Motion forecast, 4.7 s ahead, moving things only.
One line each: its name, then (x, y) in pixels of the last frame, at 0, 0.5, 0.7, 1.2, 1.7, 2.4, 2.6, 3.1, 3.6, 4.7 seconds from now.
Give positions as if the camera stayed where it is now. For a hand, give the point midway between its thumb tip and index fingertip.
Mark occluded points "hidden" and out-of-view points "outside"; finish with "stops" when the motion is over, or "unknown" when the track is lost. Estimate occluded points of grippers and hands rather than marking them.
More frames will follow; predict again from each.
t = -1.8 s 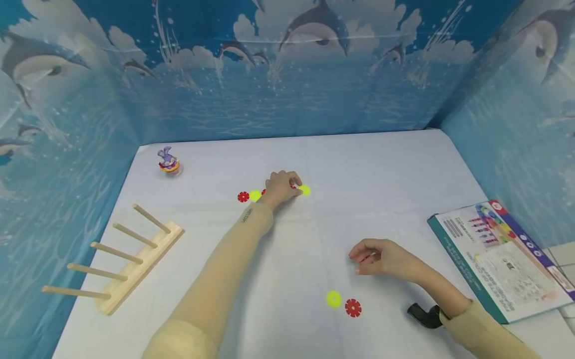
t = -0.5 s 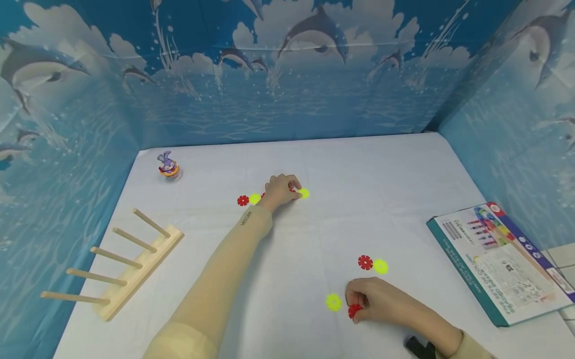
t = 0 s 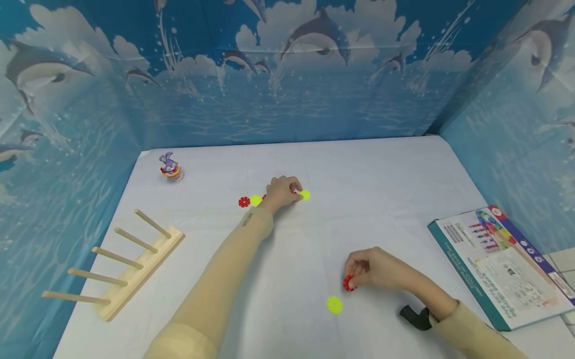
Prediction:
red snowflake disc: (349, 283) (327, 205) (321, 192) stops
left hand: (311, 194) (311, 195) (310, 195) (310, 195) (311, 195) (315, 193) (321, 194) stops
right hand: (356, 283) (337, 203) (332, 190) (327, 190) (328, 193) (327, 193) (328, 193) (330, 192) (332, 234) (338, 310)

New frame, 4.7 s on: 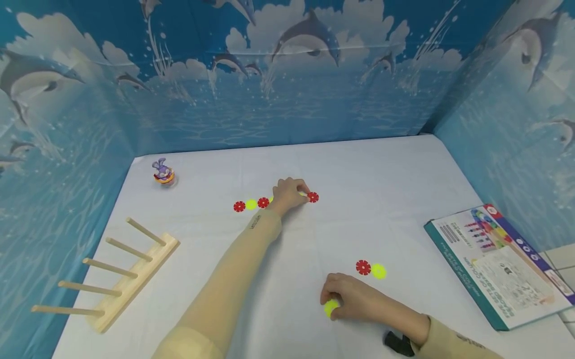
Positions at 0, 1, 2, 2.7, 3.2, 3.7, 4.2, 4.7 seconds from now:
yellow snowflake disc: (332, 308) (325, 257) (325, 196) stops
left hand: (317, 197) (317, 197) (317, 197) (316, 197) (326, 196) stops
right hand: (335, 313) (335, 255) (336, 193) (337, 195) (338, 195) (338, 195) (342, 195) (358, 220)

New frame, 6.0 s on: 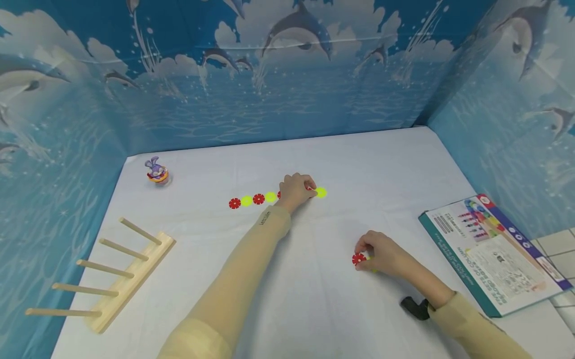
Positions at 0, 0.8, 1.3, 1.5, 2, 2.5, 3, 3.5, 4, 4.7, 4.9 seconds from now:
red snowflake disc: (358, 259) (351, 229) (340, 191) (338, 192) (335, 192) stops
right hand: (366, 262) (360, 225) (350, 188) (348, 186) (344, 188) (342, 189) (342, 188) (343, 188) (345, 187) (372, 234) (376, 250)

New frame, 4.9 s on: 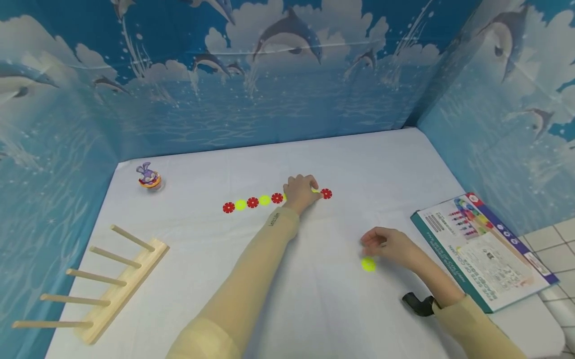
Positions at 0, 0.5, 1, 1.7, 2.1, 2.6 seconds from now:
yellow snowflake disc: (369, 263) (369, 264) (364, 249) (342, 193) stops
right hand: (370, 249) (374, 266) (373, 248) (353, 191) stops

